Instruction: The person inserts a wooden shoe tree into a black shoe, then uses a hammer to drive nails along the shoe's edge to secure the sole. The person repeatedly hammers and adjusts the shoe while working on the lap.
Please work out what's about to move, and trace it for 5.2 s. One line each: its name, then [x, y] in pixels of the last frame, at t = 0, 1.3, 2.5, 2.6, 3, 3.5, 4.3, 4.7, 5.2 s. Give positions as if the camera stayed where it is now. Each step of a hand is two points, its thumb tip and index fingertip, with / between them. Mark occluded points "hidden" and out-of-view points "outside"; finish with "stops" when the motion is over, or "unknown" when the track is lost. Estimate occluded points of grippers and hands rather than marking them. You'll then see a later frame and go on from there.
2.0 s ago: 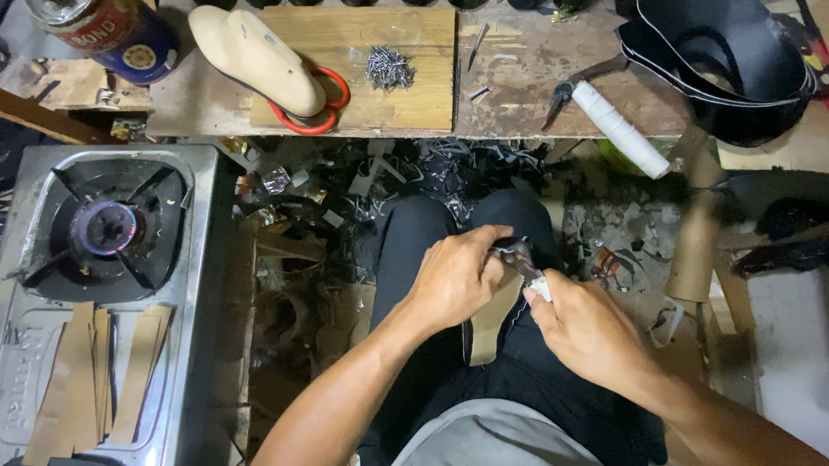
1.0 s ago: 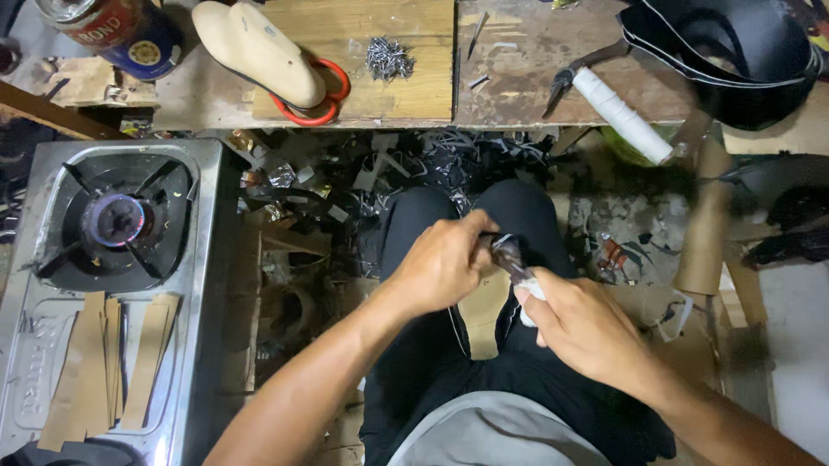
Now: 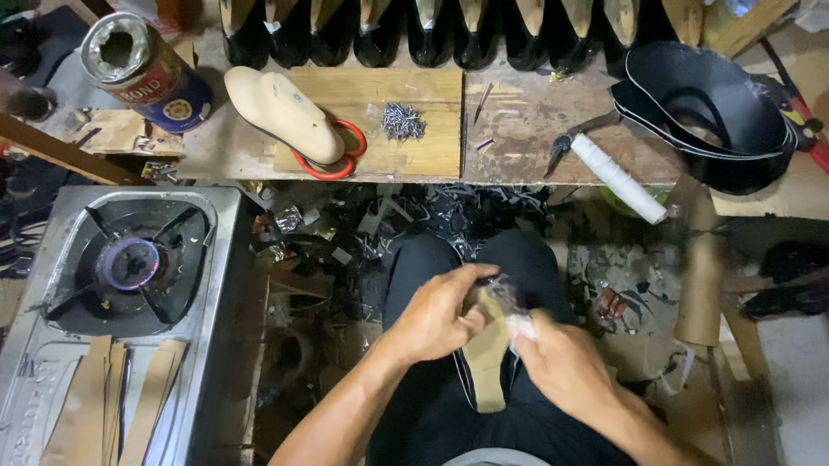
black shoe on a wooden last: [486, 347] [473, 347] [469, 343] [477, 348] [460, 334] [483, 372] [484, 350] [480, 367] [489, 415]
metal pincers with white-wrapped handles: [517, 320] [560, 417] stops
left hand: [474, 311]/[489, 267] [460, 316]/[465, 289] [396, 294]/[396, 251] [395, 283]/[391, 241] [422, 315]/[429, 300] [442, 353]/[447, 334] [441, 298]/[442, 299] [437, 325]/[440, 326] [441, 376]/[446, 370]
right hand: [510, 341]/[507, 330] [482, 314]/[485, 291] [534, 339]/[497, 328] [550, 360]/[502, 338] [517, 409]/[513, 348] [536, 356]/[530, 344] [515, 290]/[513, 294] [520, 322]/[518, 320] [538, 371]/[531, 366]

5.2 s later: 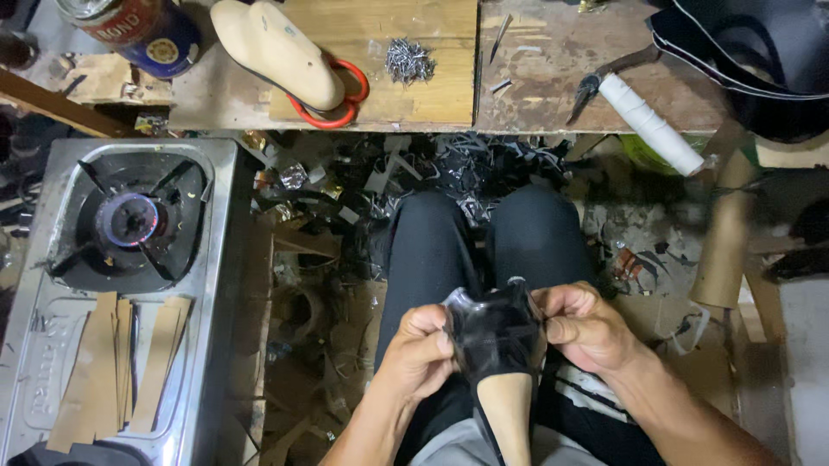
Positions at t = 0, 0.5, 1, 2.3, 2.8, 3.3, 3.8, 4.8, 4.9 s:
black shoe on a wooden last: [499, 375] [525, 382] [497, 252] [493, 257] [496, 255] [494, 254] [493, 251] [524, 211] [507, 222]
metal pincers with white-wrapped handles: [586, 391] [586, 391] [572, 395] [587, 254] [646, 248] [604, 257] [570, 261] [573, 301] [531, 312]
left hand: [450, 336]/[455, 331] [484, 395]/[515, 343] [537, 286]/[526, 243] [538, 282]/[535, 250] [536, 281]/[533, 243] [539, 280]/[530, 248] [538, 278]/[529, 246] [473, 230]/[450, 193] [457, 259]/[439, 224]
right hand: [552, 333]/[545, 327] [573, 328]/[558, 316] [566, 414]/[554, 371] [574, 276]/[581, 275] [628, 246]/[610, 245] [576, 265]/[567, 274] [571, 267]/[563, 268] [547, 308]/[527, 284] [512, 318]/[496, 305]

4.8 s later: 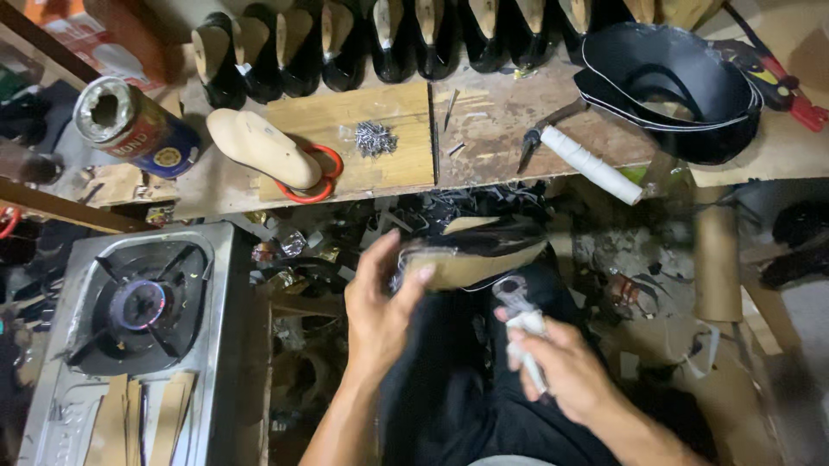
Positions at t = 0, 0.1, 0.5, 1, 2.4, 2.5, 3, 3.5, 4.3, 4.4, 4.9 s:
black shoe on a wooden last: [473, 254] [466, 265] [456, 278] [464, 277] [446, 268] [447, 262] [456, 261] [455, 261] [453, 271] [453, 270] [451, 283]
metal pincers with white-wrapped handles: [525, 330] [493, 344] [455, 358] [464, 354] [457, 322] [453, 317] [458, 318] [454, 319] [454, 326] [463, 328] [473, 352]
left hand: [430, 276]/[408, 245] [425, 304]/[406, 273] [420, 342]/[411, 317] [424, 347]/[415, 321] [408, 303]/[407, 283] [405, 295]/[405, 277] [422, 289]/[411, 284] [420, 298]/[416, 278] [410, 323]/[408, 274] [409, 325]/[405, 275] [411, 347]/[411, 304]
right hand: [519, 341]/[500, 320] [489, 354]/[475, 343] [459, 366]/[447, 355] [459, 361]/[458, 342] [453, 327]/[451, 312] [445, 321]/[447, 311] [463, 326]/[470, 324] [460, 331]/[451, 300] [453, 333]/[465, 333] [454, 334]/[469, 339] [474, 368]/[465, 356]

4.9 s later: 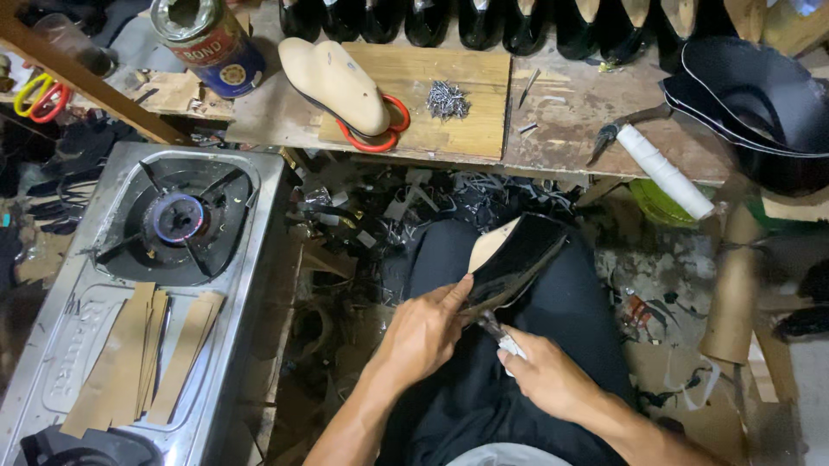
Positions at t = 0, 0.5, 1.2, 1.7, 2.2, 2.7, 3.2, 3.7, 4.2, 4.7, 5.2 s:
black shoe on a wooden last: [512, 265] [498, 274] [485, 294] [534, 340] [565, 352] [563, 350] [554, 353] [575, 356] [562, 354] [563, 357] [579, 357]
metal pincers with white-wrapped handles: [506, 340] [522, 148] [549, 205] [590, 330] [611, 314] [620, 341] [602, 329] [635, 330] [606, 345] [605, 340] [630, 348]
left hand: [458, 321]/[466, 278] [442, 324]/[447, 273] [423, 301]/[421, 274] [543, 314]/[529, 264] [577, 332]/[559, 271] [569, 308]/[567, 264] [569, 311]/[568, 266] [592, 318]/[582, 273] [567, 306]/[569, 271] [570, 317]/[571, 275] [587, 324]/[575, 283]
right hand: [505, 356]/[496, 343] [509, 164]/[509, 118] [533, 217]/[544, 224] [582, 339]/[576, 339] [637, 345]/[598, 299] [601, 347]/[590, 335] [617, 349]/[605, 303] [646, 354]/[614, 301] [598, 359]/[596, 330] [615, 361]/[607, 307] [638, 372]/[610, 317]

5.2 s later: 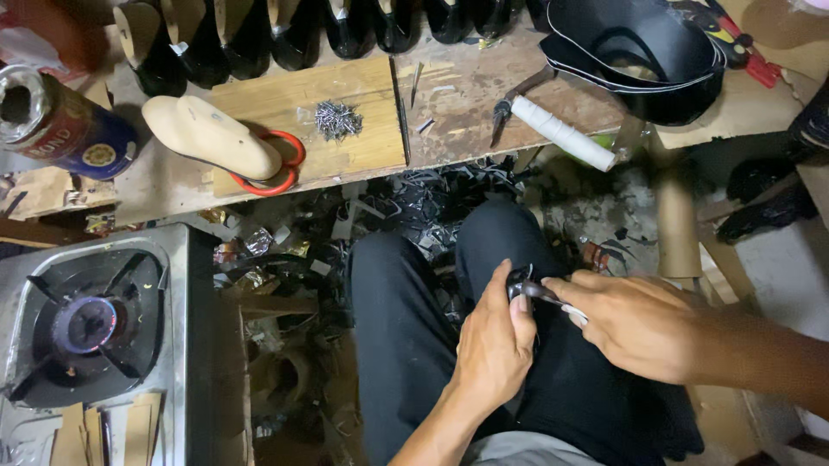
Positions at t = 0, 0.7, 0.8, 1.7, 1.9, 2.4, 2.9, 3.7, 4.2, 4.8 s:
black shoe on a wooden last: [521, 334] [519, 339] [518, 340] [523, 356] [507, 354] [500, 340] [483, 346] [473, 316] [472, 313] [472, 323]
metal pincers with white-wrapped handles: [566, 308] [565, 315] [563, 316] [576, 336] [556, 338] [544, 322] [548, 383] stops
cobbler's hammer with white-wrapped handle: [552, 126] [552, 126] [552, 126] [552, 126] [552, 126] [552, 126] [552, 126] [610, 88] [627, 227] [498, 257]
left hand: [518, 300]/[501, 261] [515, 302]/[503, 269] [513, 302]/[503, 268] [517, 333]/[509, 293] [502, 328]/[495, 288] [486, 292]/[498, 275] [459, 295]/[464, 275] [422, 230]/[468, 235] [418, 227]/[467, 230] [409, 230]/[463, 229]
right hand: [579, 329]/[544, 282] [576, 337]/[545, 290] [575, 335]/[547, 289] [593, 358]/[578, 351] [550, 350]/[535, 324] [536, 334]/[536, 325] [547, 394]/[538, 355] [569, 129]/[584, 89] [532, 257]/[538, 230] [495, 283]/[496, 253]

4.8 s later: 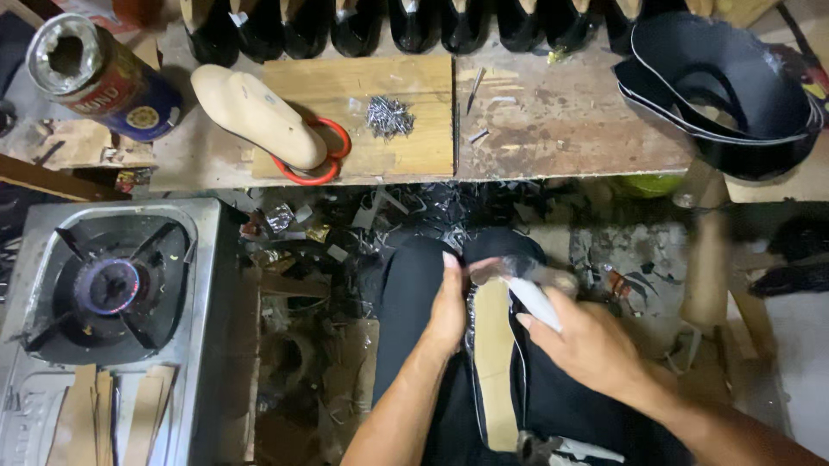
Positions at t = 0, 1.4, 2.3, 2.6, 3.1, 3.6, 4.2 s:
black shoe on a wooden last: [495, 362] [493, 367] [501, 375] [491, 378] [502, 386] [520, 406] [551, 409]
metal pincers with white-wrapped handles: [570, 450] [570, 450] [570, 450] [552, 459] [661, 420] [622, 423] [648, 438]
cobbler's hammer with white-wrapped handle: [534, 300] [529, 316] [612, 153] [620, 166] stops
left hand: [445, 255]/[498, 260] [443, 254]/[503, 260] [498, 289]/[492, 282] [479, 308]/[478, 281] [510, 351]/[501, 311] [529, 387]/[519, 336] [556, 412]/[547, 353]
right hand: [529, 331]/[533, 298] [530, 333]/[542, 322] [603, 184]/[608, 147] [544, 434]/[536, 405] [656, 397]/[618, 376] [598, 429]/[585, 433] [645, 438]/[606, 418]

